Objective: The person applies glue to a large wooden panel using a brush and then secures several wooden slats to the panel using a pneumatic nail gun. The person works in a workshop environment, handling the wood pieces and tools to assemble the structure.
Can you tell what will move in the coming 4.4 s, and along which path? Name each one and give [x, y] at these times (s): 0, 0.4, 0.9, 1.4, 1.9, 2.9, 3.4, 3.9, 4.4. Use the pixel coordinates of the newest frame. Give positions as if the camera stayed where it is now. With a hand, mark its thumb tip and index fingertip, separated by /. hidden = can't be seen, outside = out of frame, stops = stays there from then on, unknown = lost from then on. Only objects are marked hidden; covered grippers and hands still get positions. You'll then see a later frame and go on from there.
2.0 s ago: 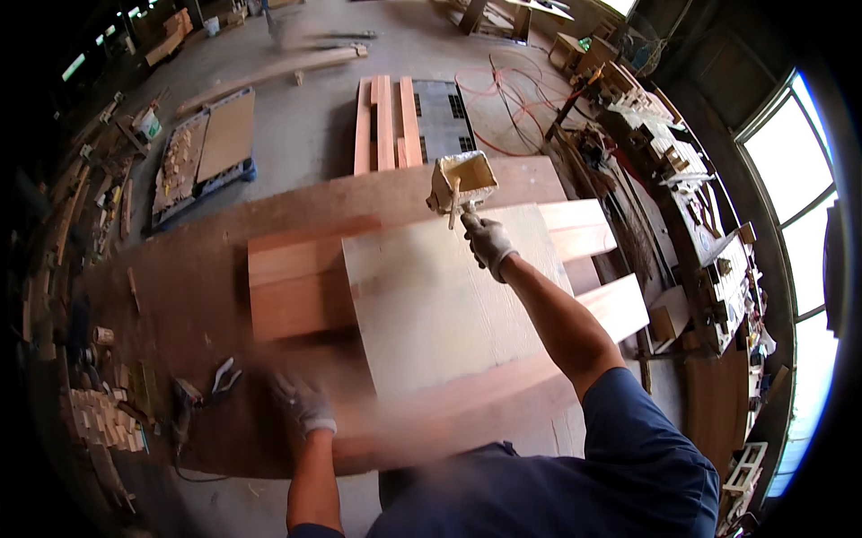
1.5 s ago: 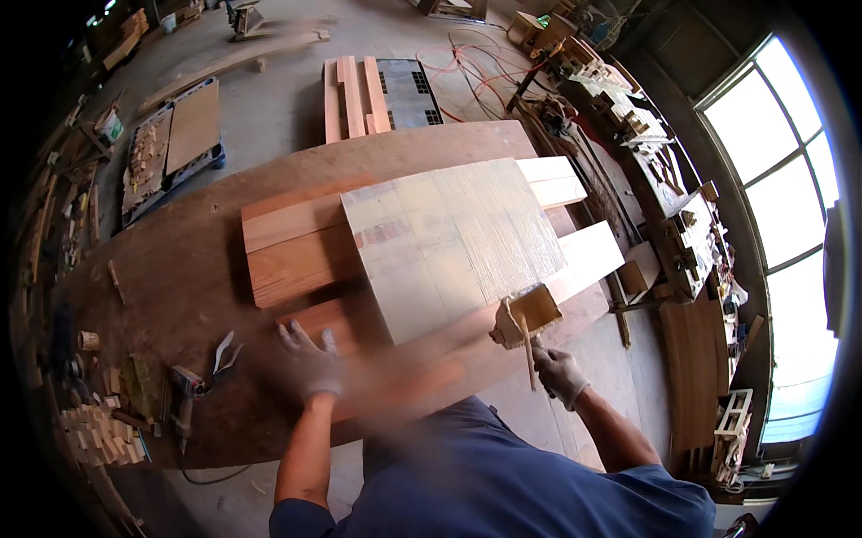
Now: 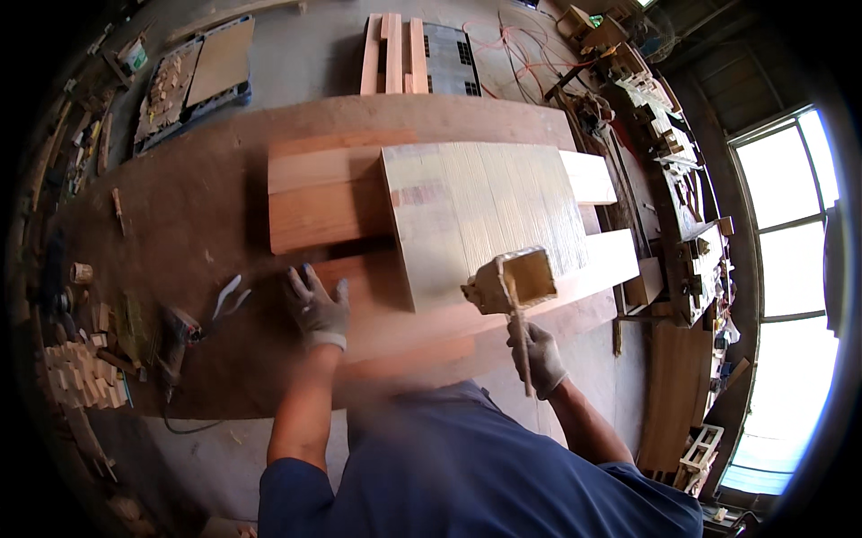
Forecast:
glue spreader with square hopper, handle and stirring stick: [513, 282] [453, 137] [483, 279] [434, 172] [410, 137] [410, 107] [448, 286] [410, 106] [451, 312]
right hand: [513, 324]/[509, 344] [449, 182]/[454, 202] [482, 309]/[488, 331] [432, 211]/[440, 233] [410, 181]/[417, 203] [410, 148]/[412, 171] [449, 325]/[459, 346] [406, 145]/[408, 164] [447, 348]/[454, 361]

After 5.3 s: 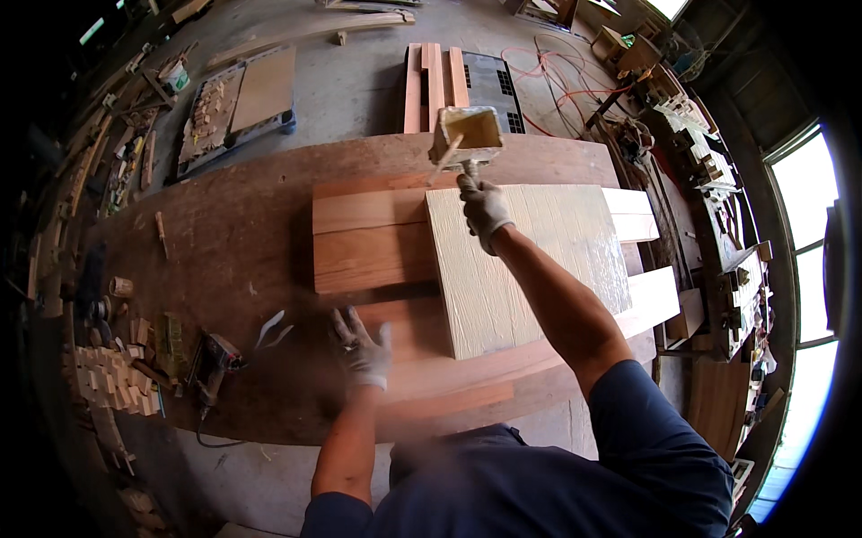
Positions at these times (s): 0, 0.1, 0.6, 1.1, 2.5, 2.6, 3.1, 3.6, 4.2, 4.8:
glue spreader with square hopper, handle and stirring stick: [467, 139] [480, 152] [518, 342] [512, 286] [547, 324] [537, 286] [519, 143] [554, 321] [555, 250] [553, 179]
right hand: [460, 176]/[463, 199] [473, 186]/[475, 209] [513, 380]/[514, 389] [508, 328]/[512, 346] [541, 361]/[540, 382] [532, 326]/[531, 347] [514, 177]/[514, 199] [550, 358]/[548, 371] [551, 289]/[551, 310] [550, 214]/[550, 235]

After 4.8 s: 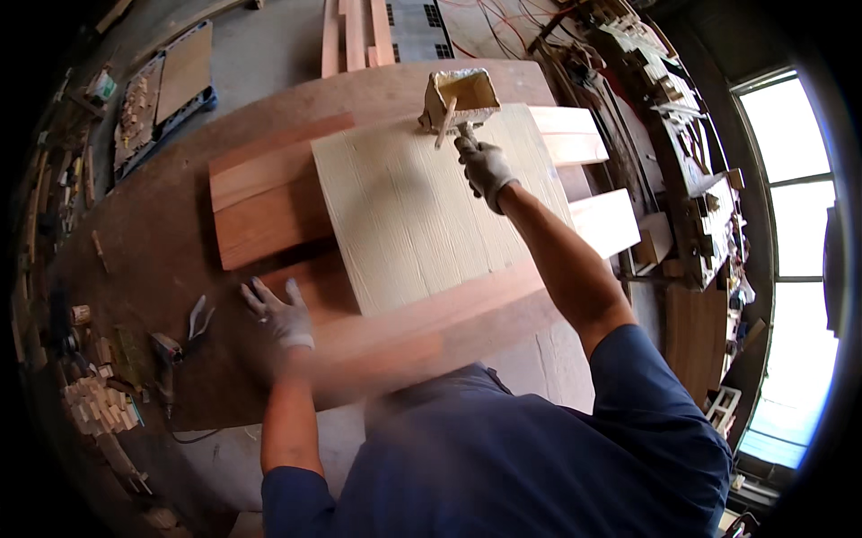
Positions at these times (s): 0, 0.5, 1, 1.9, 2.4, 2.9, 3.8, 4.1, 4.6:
glue spreader with square hopper, handle and stirring stick: [459, 102] [540, 292] [489, 141] [540, 258] [548, 218] [494, 68] [578, 255] [539, 175] [520, 78]
left hand: [291, 283]/[255, 280] [295, 276]/[257, 273] [319, 298]/[282, 290] [316, 291]/[280, 286] [314, 295]/[277, 289] [312, 301]/[278, 294] [315, 291]/[278, 286] [308, 301]/[276, 293] [306, 301]/[276, 293]
right hand: [459, 142]/[464, 165] [534, 329]/[530, 349] [486, 185]/[491, 207] [539, 294]/[541, 307] [550, 254]/[553, 275] [491, 99]/[493, 122] [579, 295]/[572, 310] [538, 214]/[541, 236] [517, 109]/[519, 130]

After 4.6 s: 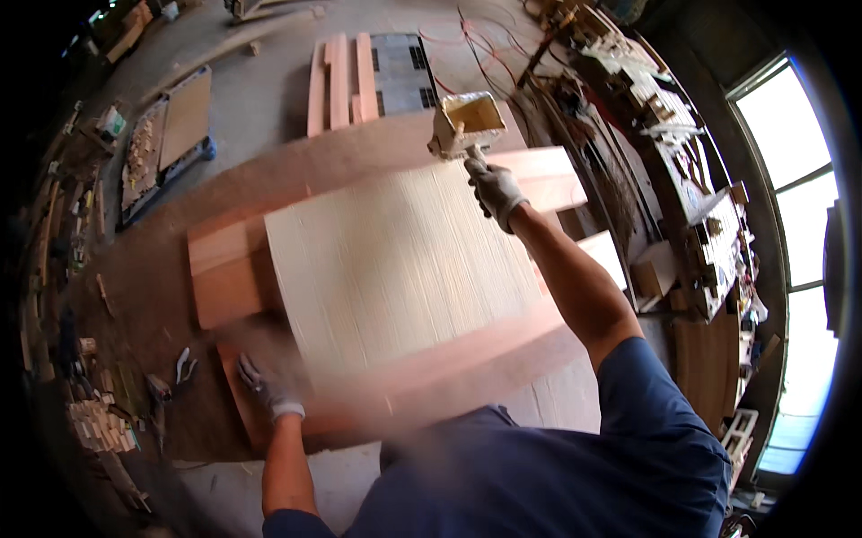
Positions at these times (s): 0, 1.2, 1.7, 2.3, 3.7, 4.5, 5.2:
glue spreader with square hopper, handle and stirring stick: [467, 125] [498, 172] [493, 131] [586, 306] [448, 112] [368, 177] [325, 221]
left hand: [276, 357]/[248, 349] [273, 360]/[244, 352] [272, 358]/[245, 350] [271, 352]/[243, 344] [278, 363]/[246, 354] [285, 364]/[252, 356] [297, 368]/[267, 343]
right hand: [466, 161]/[472, 183] [497, 210]/[502, 233] [495, 163]/[498, 185] [582, 343]/[577, 361] [450, 150]/[456, 172] [380, 223]/[388, 244] [331, 261]/[342, 278]

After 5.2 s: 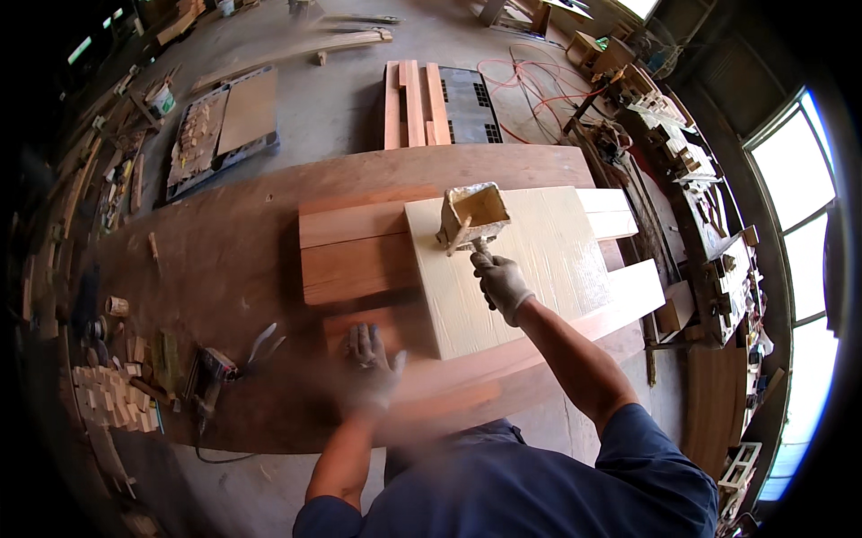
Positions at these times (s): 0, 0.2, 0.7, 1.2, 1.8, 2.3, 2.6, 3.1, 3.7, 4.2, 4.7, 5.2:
glue spreader with square hopper, handle and stirring stick: [473, 218] [454, 169] [437, 219] [465, 348] [539, 312] [627, 278] [623, 256] [604, 267] [676, 286] [659, 267] [603, 219] [538, 182]
left hand: [399, 356]/[371, 329] [403, 354]/[375, 327] [403, 352]/[375, 325] [400, 350]/[375, 323] [378, 355]/[353, 335] [409, 389]/[377, 384] [408, 386]/[379, 380] [408, 389]/[378, 386] [489, 437]/[476, 431] [530, 390]/[528, 395] [558, 382]/[551, 393] [555, 387]/[551, 390]
right hand: [474, 252]/[478, 269] [452, 207]/[454, 226] [435, 261]/[440, 281] [474, 395]/[487, 406] [569, 334]/[576, 326] [646, 300]/[653, 297] [634, 291]/[632, 289] [623, 300]/[626, 298] [680, 313]/[683, 315] [665, 298]/[666, 302] [614, 247]/[615, 261] [563, 206]/[564, 208]

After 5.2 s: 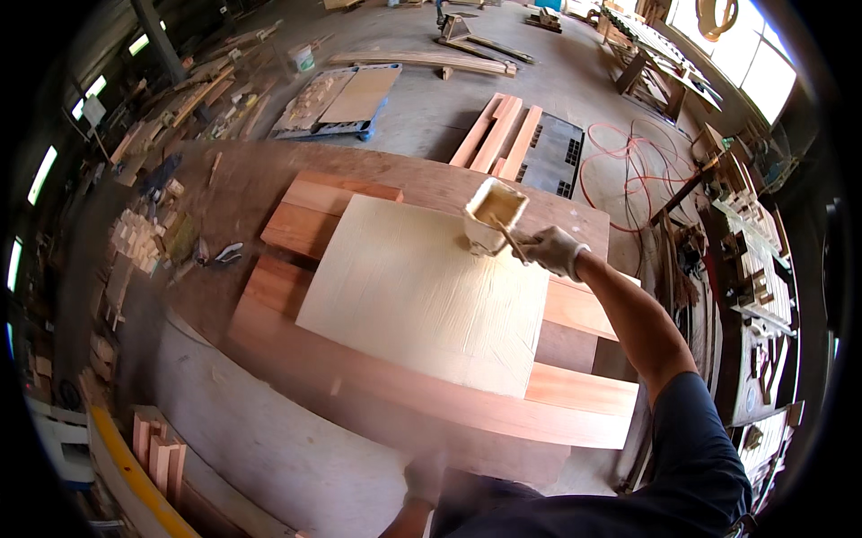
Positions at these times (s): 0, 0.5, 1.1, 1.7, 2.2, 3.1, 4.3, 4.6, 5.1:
glue spreader with square hopper, handle and stirring stick: [494, 215] [369, 180] [389, 182] [679, 256] [799, 396] [775, 435] [773, 432] [773, 432] hidden
left hand: [441, 454]/[439, 456] [449, 457]/[445, 459] [448, 459]/[443, 461] [421, 446]/[424, 452] [484, 487]/[475, 505] [550, 471]/[537, 483] [471, 522]/[462, 526] [433, 529]/[430, 529] [353, 494]/[355, 501]
right hand: [515, 252]/[525, 259] [398, 210]/[415, 210] [423, 213]/[436, 207] [682, 302]/[679, 292] [787, 415]/[777, 419] [755, 454]/[752, 460] [729, 473]/[736, 475] [631, 474]/[644, 461] [521, 434]/[540, 408]

